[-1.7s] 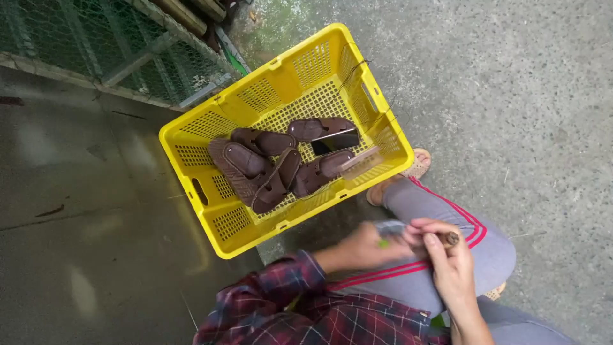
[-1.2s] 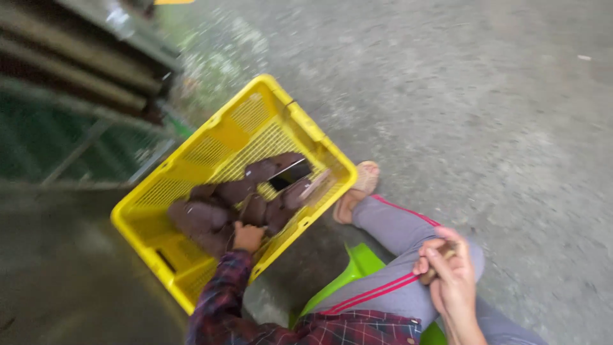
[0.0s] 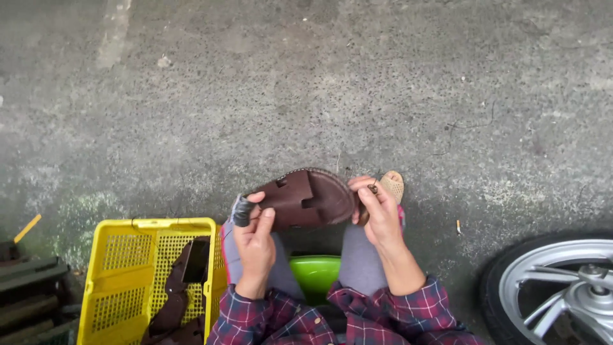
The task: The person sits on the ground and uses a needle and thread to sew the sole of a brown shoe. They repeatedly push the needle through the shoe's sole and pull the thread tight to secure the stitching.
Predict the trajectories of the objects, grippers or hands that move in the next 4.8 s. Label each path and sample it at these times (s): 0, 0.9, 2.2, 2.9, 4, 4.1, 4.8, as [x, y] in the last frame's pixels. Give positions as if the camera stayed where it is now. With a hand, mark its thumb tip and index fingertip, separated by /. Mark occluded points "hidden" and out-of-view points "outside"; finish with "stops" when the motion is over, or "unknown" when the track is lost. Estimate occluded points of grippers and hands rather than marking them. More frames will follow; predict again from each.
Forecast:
brown sandal: [303, 199] [313, 129] [301, 149] [310, 148] [338, 256] [342, 254] [344, 252]
wooden-handled sewing awl: [370, 193] [369, 178] [351, 187] [358, 183] [335, 222] [337, 215] [397, 319]
left hand: [265, 212]/[254, 197] [328, 200]/[302, 179] [311, 197]/[311, 207] [329, 195]/[325, 197] outside outside/[259, 341] [321, 338]/[327, 330]
right hand: [362, 187]/[354, 188] [343, 178]/[355, 162] [330, 187]/[339, 173] [336, 185]/[345, 171] [330, 235]/[331, 230] [328, 224]/[330, 214] [390, 338]/[375, 317]

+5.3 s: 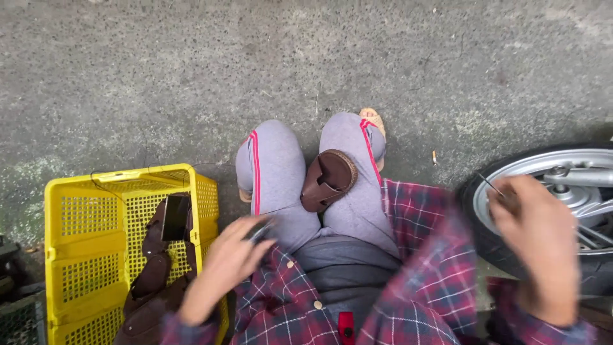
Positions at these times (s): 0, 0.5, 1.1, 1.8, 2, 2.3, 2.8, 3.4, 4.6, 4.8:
brown sandal: [329, 180] [334, 189] [327, 182] [321, 172] stops
wooden-handled sewing awl: [506, 198] [357, 175] [354, 155] [360, 165] [355, 164] [358, 166] stops
left hand: [275, 246]/[271, 221] [341, 198]/[335, 191] [330, 185]/[327, 175] [334, 147]/[338, 141] [332, 145]/[336, 140] [333, 142]/[337, 136] [336, 142]/[339, 136] [336, 143]/[339, 136] stops
right hand: [493, 201]/[498, 191] [341, 174]/[339, 150] [338, 163]/[337, 137] [353, 172]/[346, 150] [352, 170]/[341, 151] [357, 171]/[345, 154] [355, 171]/[347, 145] [356, 177]/[347, 157] [362, 172]/[349, 157] [360, 174]/[346, 158]

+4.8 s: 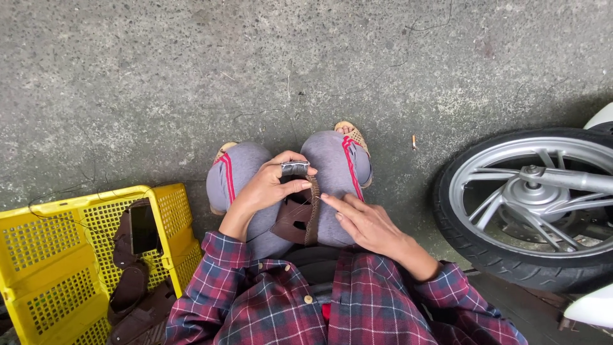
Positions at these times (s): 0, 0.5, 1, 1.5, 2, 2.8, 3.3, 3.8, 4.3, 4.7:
wooden-handled sewing awl: [342, 207] [341, 205] [341, 199] [343, 200] [340, 200] stops
black thread: hidden hidden hidden hidden hidden hidden [244, 235] [273, 210] [297, 200] [305, 202]
left hand: [310, 187]/[312, 175] [311, 187]/[313, 174] [316, 183]/[314, 171] [321, 183]/[313, 167] [321, 184]/[312, 163] [317, 180]/[311, 158] [304, 213]/[295, 221] [302, 209]/[306, 207] [301, 198]/[298, 181] [306, 202]/[306, 204]
right hand: [340, 216]/[324, 199] [338, 213]/[322, 197] [342, 210]/[321, 190] [356, 214]/[327, 192] [343, 214]/[321, 196] [331, 207]/[319, 194] stops

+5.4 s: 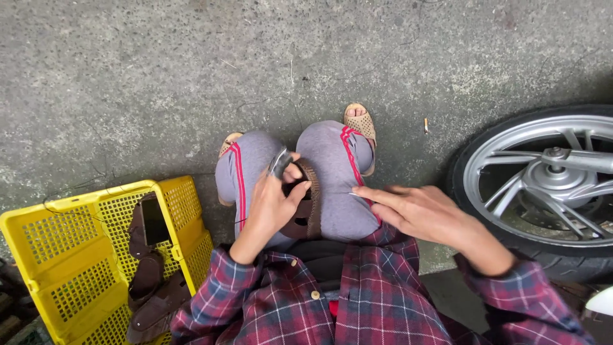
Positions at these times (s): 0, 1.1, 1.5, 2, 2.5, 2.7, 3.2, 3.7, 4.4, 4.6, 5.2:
wooden-handled sewing awl: [374, 196] [333, 219] [337, 210] [331, 210] [368, 176] [383, 163] [336, 188] [346, 187] stops
black thread: [335, 193] [316, 208] [308, 197] [307, 197] [346, 175] [338, 182] [332, 163] [329, 171] [319, 196] [316, 196] [318, 185]
left hand: [306, 185]/[298, 161] [312, 206]/[313, 209] [301, 203]/[306, 204] [297, 198]/[301, 202] [300, 195]/[292, 198] [301, 196]/[284, 208] [307, 200]/[302, 193] [265, 208]/[265, 208] [302, 215]/[302, 219] [294, 205]/[306, 211] [306, 134]/[313, 158]
right hand: [378, 208]/[354, 190] [316, 215]/[313, 214] [327, 218]/[323, 201] [333, 216]/[321, 205] outside/[587, 96] [392, 165]/[390, 148] [325, 189]/[323, 183] [326, 193]/[327, 192] [325, 201]/[321, 198] stops

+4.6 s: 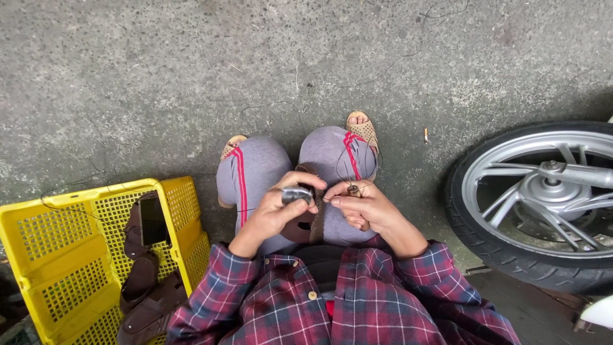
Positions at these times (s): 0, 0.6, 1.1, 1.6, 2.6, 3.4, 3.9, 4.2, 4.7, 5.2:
wooden-handled sewing awl: [353, 193] [356, 191] [385, 201] [370, 196] [350, 199] [350, 196] [354, 193] [350, 191] [343, 190] [346, 194]
black thread: [324, 197] [325, 187] [275, 180] [257, 193] [212, 177] [212, 177] [212, 177] [212, 177] [212, 177] [247, 195]
left hand: [306, 203]/[316, 211] [318, 134]/[324, 158] [224, 167]/[253, 190] [99, 208]/[123, 215] [320, 186]/[320, 170] [318, 184]/[318, 175] [323, 179]/[314, 173] [322, 179]/[315, 172] [321, 181]/[318, 173] [314, 202]/[297, 209]
right hand: [333, 203]/[329, 199] [332, 199]/[329, 195] [375, 197]/[359, 180] [369, 200]/[355, 178] [346, 210]/[328, 193] [351, 207]/[328, 189] [363, 207]/[334, 187] [352, 202]/[328, 186] [337, 200]/[324, 187] [340, 199]/[327, 190]

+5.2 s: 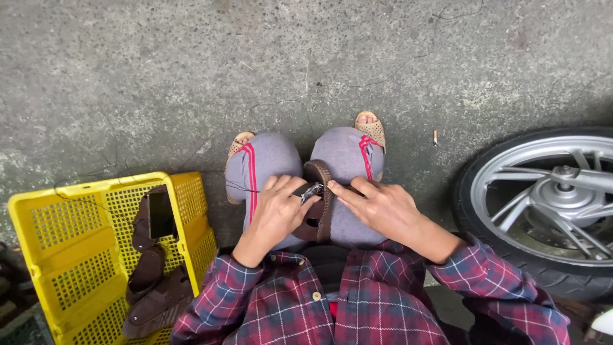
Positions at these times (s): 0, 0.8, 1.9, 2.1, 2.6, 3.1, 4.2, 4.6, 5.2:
wooden-handled sewing awl: [351, 191] [349, 189] [367, 191] [357, 193] [377, 195] [348, 215] [406, 183] [383, 184] [352, 185]
black thread: [251, 190] [286, 192] [333, 183] [330, 188] [342, 187] [330, 203] [348, 185] [350, 180] [338, 176]
left hand: [318, 198]/[301, 205] [312, 192]/[310, 186] [314, 190]/[310, 186] [317, 188]/[312, 188] [321, 200]/[321, 203] [332, 198]/[328, 213] [302, 194]/[308, 198] [313, 193]/[303, 180] [313, 209]/[309, 210]
right hand: [344, 196]/[332, 187] [349, 195]/[330, 184] [351, 203]/[345, 181] [338, 201]/[337, 188] [356, 200]/[358, 185] [331, 215]/[333, 212] [403, 176]/[392, 161] [511, 113]/[485, 113] [338, 194]/[337, 188]

